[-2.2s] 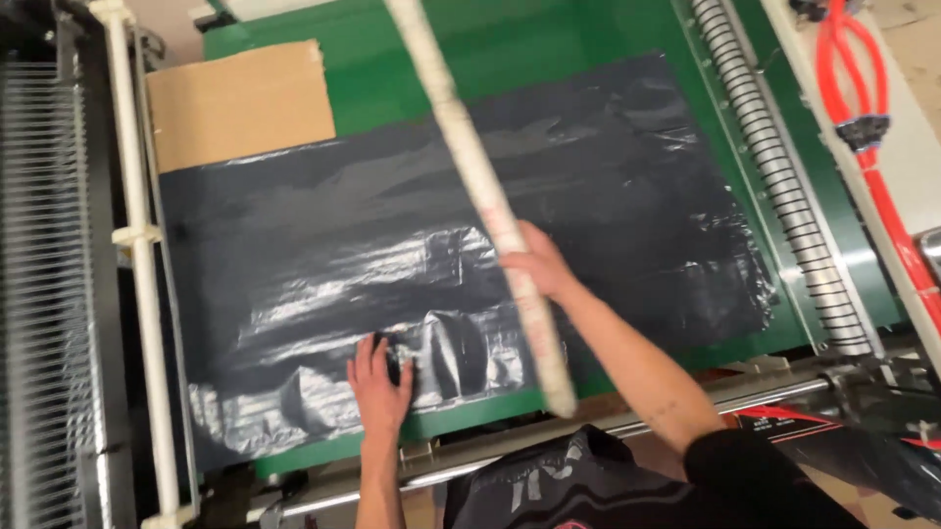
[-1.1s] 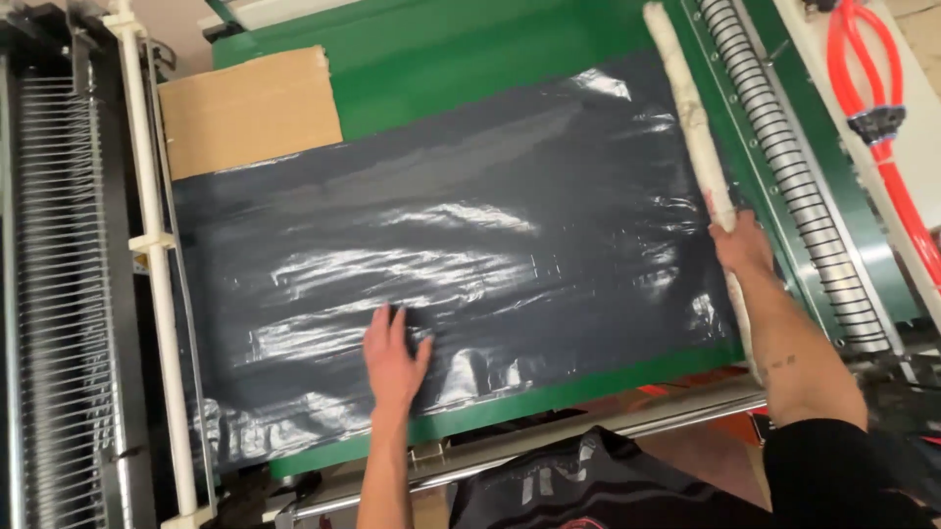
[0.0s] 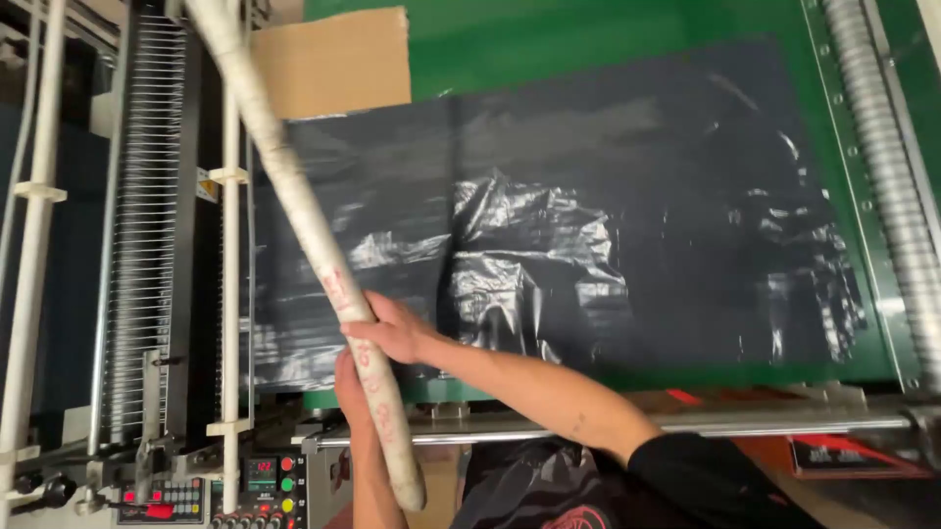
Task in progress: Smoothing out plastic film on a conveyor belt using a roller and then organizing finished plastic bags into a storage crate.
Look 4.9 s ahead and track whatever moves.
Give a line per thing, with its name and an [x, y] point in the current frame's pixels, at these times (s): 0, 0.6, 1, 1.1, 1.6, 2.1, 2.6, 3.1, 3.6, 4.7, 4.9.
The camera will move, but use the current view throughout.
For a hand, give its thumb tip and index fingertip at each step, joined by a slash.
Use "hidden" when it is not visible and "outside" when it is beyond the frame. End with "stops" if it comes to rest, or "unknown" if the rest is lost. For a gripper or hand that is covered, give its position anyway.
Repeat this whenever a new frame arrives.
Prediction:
long white wrapped roller stick: [321, 250] [815, 200] [778, 171] [749, 173] [342, 232] [710, 195] [563, 217] [512, 232] [337, 271] [752, 183] [708, 180]
stack of dark gray plastic bags: [544, 235] [513, 234] [510, 238] [510, 238] [510, 238] [528, 229] [678, 220] [767, 211] hidden hidden hidden
left hand: [378, 360]/[370, 345] [454, 314]/[451, 300] [480, 316]/[465, 287] [472, 322]/[458, 293] [378, 346]/[368, 332] [528, 283]/[505, 239] [516, 275]/[486, 238] [457, 309]/[425, 280] [305, 348]/[285, 338] [558, 360]/[554, 314] [572, 380]/[566, 330]
right hand: [347, 326]/[350, 301] [800, 232]/[829, 239] [761, 223]/[799, 225] [726, 222]/[765, 212] [391, 324]/[392, 295] [689, 221]/[715, 224] [566, 265]/[588, 259] [514, 269]/[528, 263] [357, 323]/[343, 296] [742, 203]/[767, 203] [706, 215]/[728, 205]

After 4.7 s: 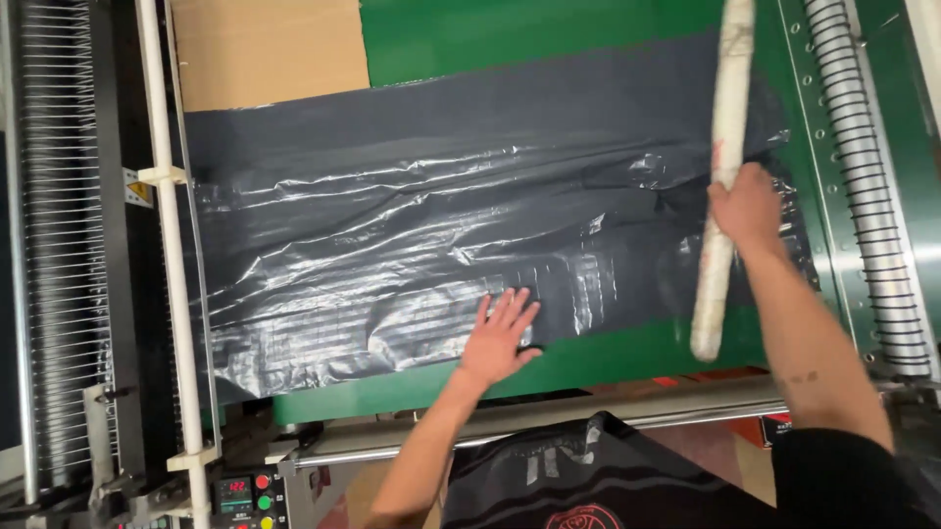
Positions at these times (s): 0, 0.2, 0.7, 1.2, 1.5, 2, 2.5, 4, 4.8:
long white wrapped roller stick: [726, 162] [685, 160] [682, 159] [673, 156] [513, 178] [455, 200] [745, 149] [748, 145] [368, 227]
stack of dark gray plastic bags: [493, 213] [493, 216] [493, 216] [493, 216] [493, 216] [512, 215] [492, 223] [500, 214] [523, 216]
left hand: [542, 352]/[535, 305] [556, 371]/[548, 319] [556, 339]/[555, 336] [558, 356]/[553, 340] [477, 355]/[471, 346] [346, 370]/[341, 365] [467, 271]/[433, 233] [422, 300]/[395, 270] [347, 354]/[326, 337]
right hand: [717, 182]/[740, 182] [683, 197]/[704, 185] [677, 197]/[696, 185] [664, 198]/[684, 180] [522, 235]/[518, 202] [473, 242]/[479, 232] [737, 178]/[754, 176] [727, 170]/[753, 166] [379, 277]/[375, 252]

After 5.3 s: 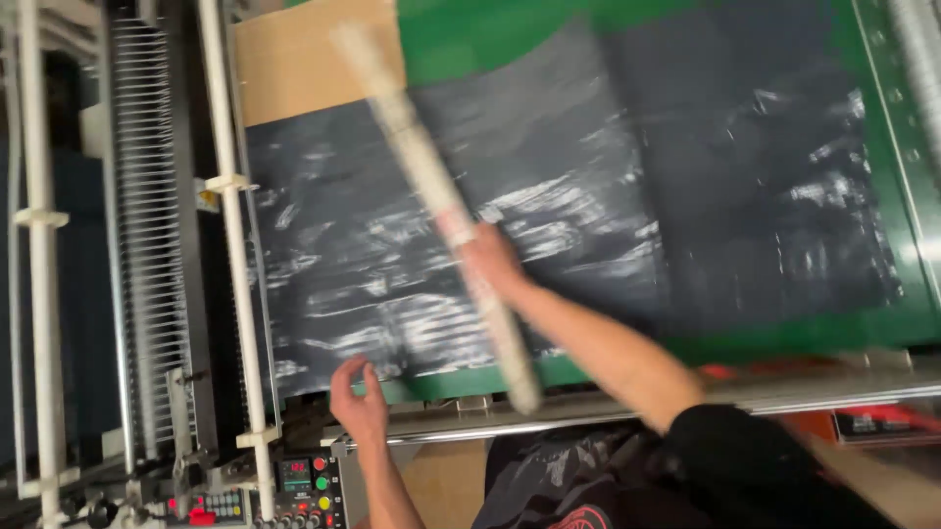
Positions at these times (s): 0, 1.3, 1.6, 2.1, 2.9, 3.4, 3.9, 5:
long white wrapped roller stick: [448, 217] [305, 265] [308, 242] [826, 132] [472, 189] [407, 237] [843, 153] [355, 237]
stack of dark gray plastic bags: [566, 206] [568, 213] [568, 213] [524, 209] [506, 220] [532, 229] [508, 229] [522, 222]
left hand: [363, 365]/[362, 359] [388, 350]/[358, 335] [388, 355]/[364, 346] [423, 332]/[405, 319] [429, 337]/[400, 317] [379, 355]/[369, 346] [496, 340]/[484, 313] [306, 354]/[301, 346]
right hand: [464, 244]/[472, 242] [348, 341]/[350, 316] [368, 306]/[376, 284] [805, 150]/[826, 152] [478, 242]/[484, 216] [429, 277]/[443, 261] [830, 185]/[867, 182] [384, 278]/[396, 265]

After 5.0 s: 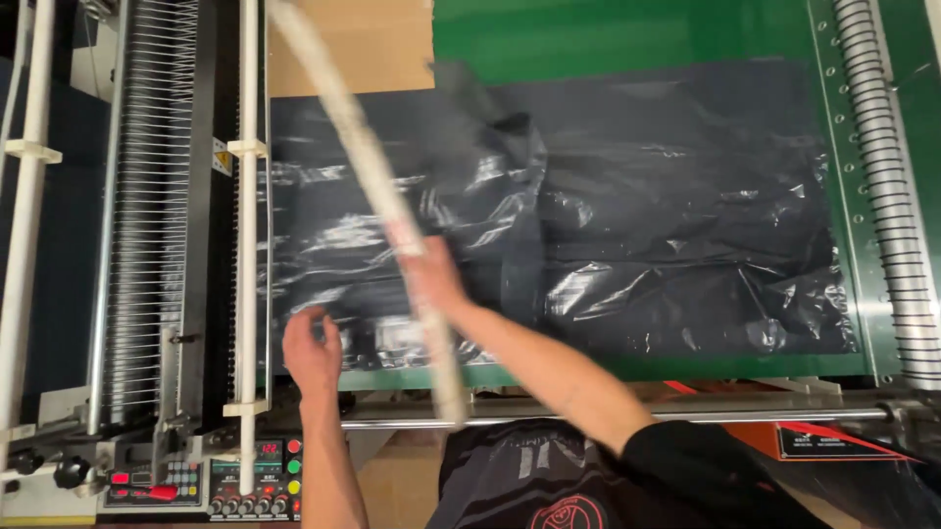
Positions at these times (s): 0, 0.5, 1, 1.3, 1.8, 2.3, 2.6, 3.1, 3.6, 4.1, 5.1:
long white wrapped roller stick: [391, 213] [824, 204] [621, 172] [413, 207] [531, 187] [791, 194] [681, 183] [354, 235] [691, 181] [760, 167] [554, 182]
stack of dark gray plastic bags: [556, 220] [530, 221] [554, 220] [554, 220] [558, 219] [549, 219] [549, 219] [549, 219] [543, 224] [536, 223] [554, 226]
left hand: [328, 320]/[326, 311] [481, 275]/[454, 242] [542, 313]/[542, 290] [383, 336]/[382, 326] [366, 309]/[360, 299] [500, 279]/[482, 249] [467, 290]/[447, 265] [309, 341]/[304, 334] [384, 320]/[383, 313] [511, 301]/[492, 259] [349, 334]/[345, 328]
right hand: [414, 256]/[424, 247] [803, 236]/[822, 245] [618, 221]/[626, 206] [428, 266]/[434, 250] [542, 231]/[556, 226] [777, 236]/[797, 238] [678, 228]/[686, 219] [371, 283]/[376, 270] [673, 244]/[681, 248] [751, 212]/[769, 208] [546, 234]/[557, 228]

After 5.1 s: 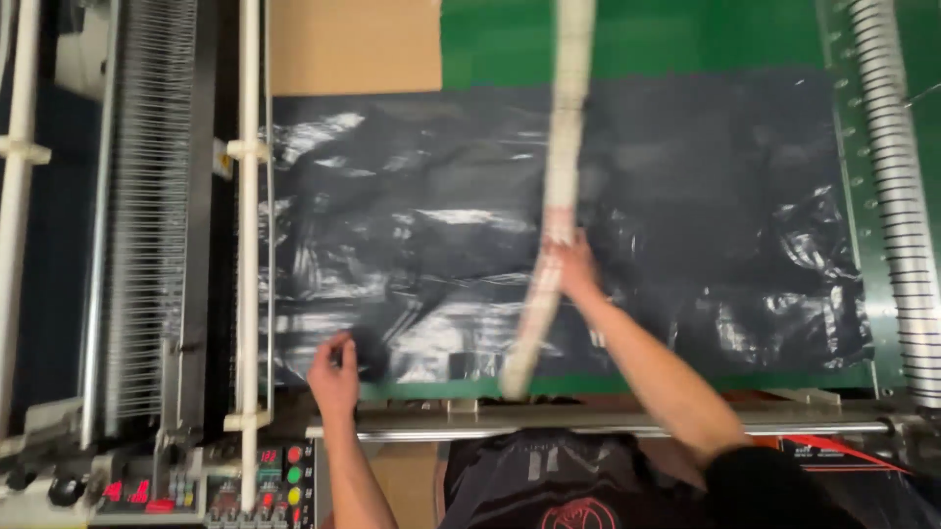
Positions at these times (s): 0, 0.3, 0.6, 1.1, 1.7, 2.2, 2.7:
long white wrapped roller stick: [560, 191] [828, 197] [765, 175] [450, 226] [535, 198] [650, 221] [555, 230]
stack of dark gray plastic bags: [559, 235] [536, 234] [550, 236] [550, 236] [550, 236] [629, 239] [758, 235]
left hand: [349, 343]/[346, 336] [459, 315]/[449, 291] [513, 322]/[496, 280] [377, 346]/[367, 328] [420, 326]/[407, 304] [525, 287]/[507, 248] [510, 307]/[490, 269]
right hand: [551, 243]/[562, 237] [803, 234]/[831, 241] [741, 228]/[773, 221] [448, 271]/[449, 245] [539, 247]/[549, 233] [633, 258]/[651, 254] [555, 268]/[571, 257]

